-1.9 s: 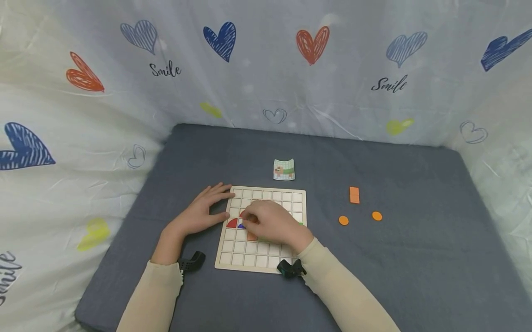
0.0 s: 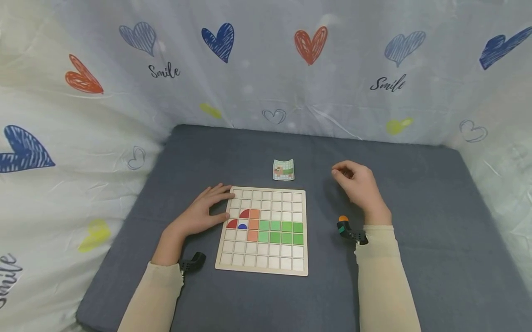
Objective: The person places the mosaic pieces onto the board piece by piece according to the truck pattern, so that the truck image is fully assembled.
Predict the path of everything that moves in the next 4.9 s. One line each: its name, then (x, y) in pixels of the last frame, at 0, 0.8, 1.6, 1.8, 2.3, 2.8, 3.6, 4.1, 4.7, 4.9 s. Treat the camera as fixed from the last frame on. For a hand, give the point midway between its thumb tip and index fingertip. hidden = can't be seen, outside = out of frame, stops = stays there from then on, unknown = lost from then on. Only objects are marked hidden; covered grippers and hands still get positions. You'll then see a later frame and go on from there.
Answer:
orange square tile: (354, 190) (354, 190) (346, 190) (343, 188) (340, 189) (339, 187) (310, 188) (287, 193) (266, 205) (256, 212)
right hand: (331, 170) (357, 187) (345, 190) (342, 190) (338, 189) (337, 190) (309, 190) (288, 195) (264, 207) (254, 214)

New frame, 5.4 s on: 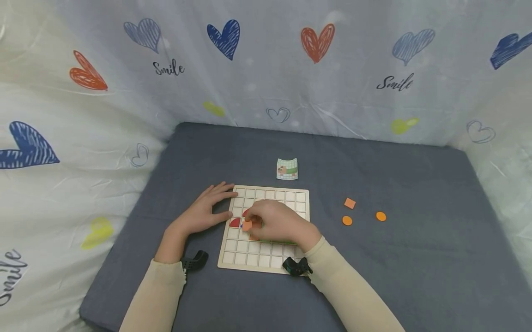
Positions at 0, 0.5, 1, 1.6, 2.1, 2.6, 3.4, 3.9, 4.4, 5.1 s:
orange square tile: (350, 203) (350, 203) (350, 203) (350, 203) (350, 203) (350, 203) (350, 203) (350, 203) (343, 201) (335, 190)
right hand: (246, 229) (244, 233) (243, 235) (245, 235) (244, 229) (273, 200) (334, 187) (348, 198) (343, 201) (336, 192)

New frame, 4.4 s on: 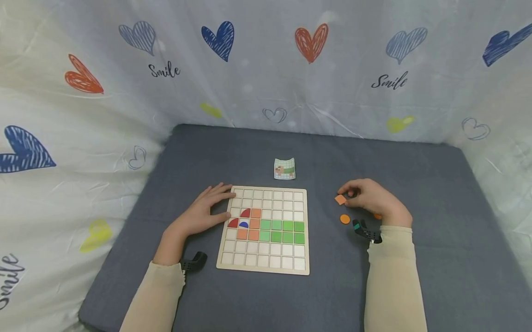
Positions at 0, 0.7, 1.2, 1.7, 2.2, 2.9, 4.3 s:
orange square tile: (340, 199) (332, 189) (325, 183) (307, 184) (290, 188) (266, 199) (231, 232)
right hand: (341, 200) (333, 191) (324, 185) (307, 185) (289, 190) (265, 201) (231, 234)

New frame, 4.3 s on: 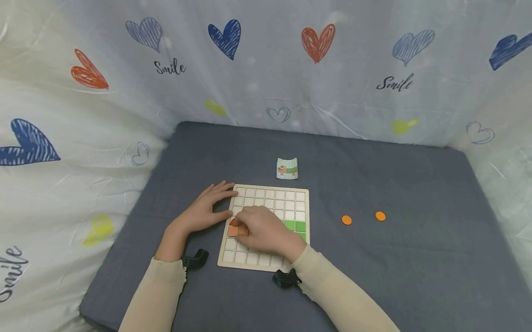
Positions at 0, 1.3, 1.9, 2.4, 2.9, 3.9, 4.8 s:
orange round tile: (347, 219) (347, 219) (347, 219) (347, 219) (347, 219) (346, 219) (335, 223)
right hand: (233, 233) (232, 233) (238, 222) (285, 206) (325, 211) (343, 221) (332, 225)

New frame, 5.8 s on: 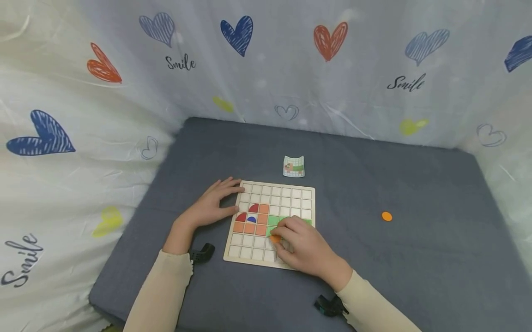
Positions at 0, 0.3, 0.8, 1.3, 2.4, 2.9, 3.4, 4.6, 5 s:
orange round tile: (275, 239) (260, 237) (248, 240) stops
right hand: (271, 240) (255, 239) (244, 241) (244, 242) (276, 223) (338, 211) (385, 216) (386, 218) (382, 220)

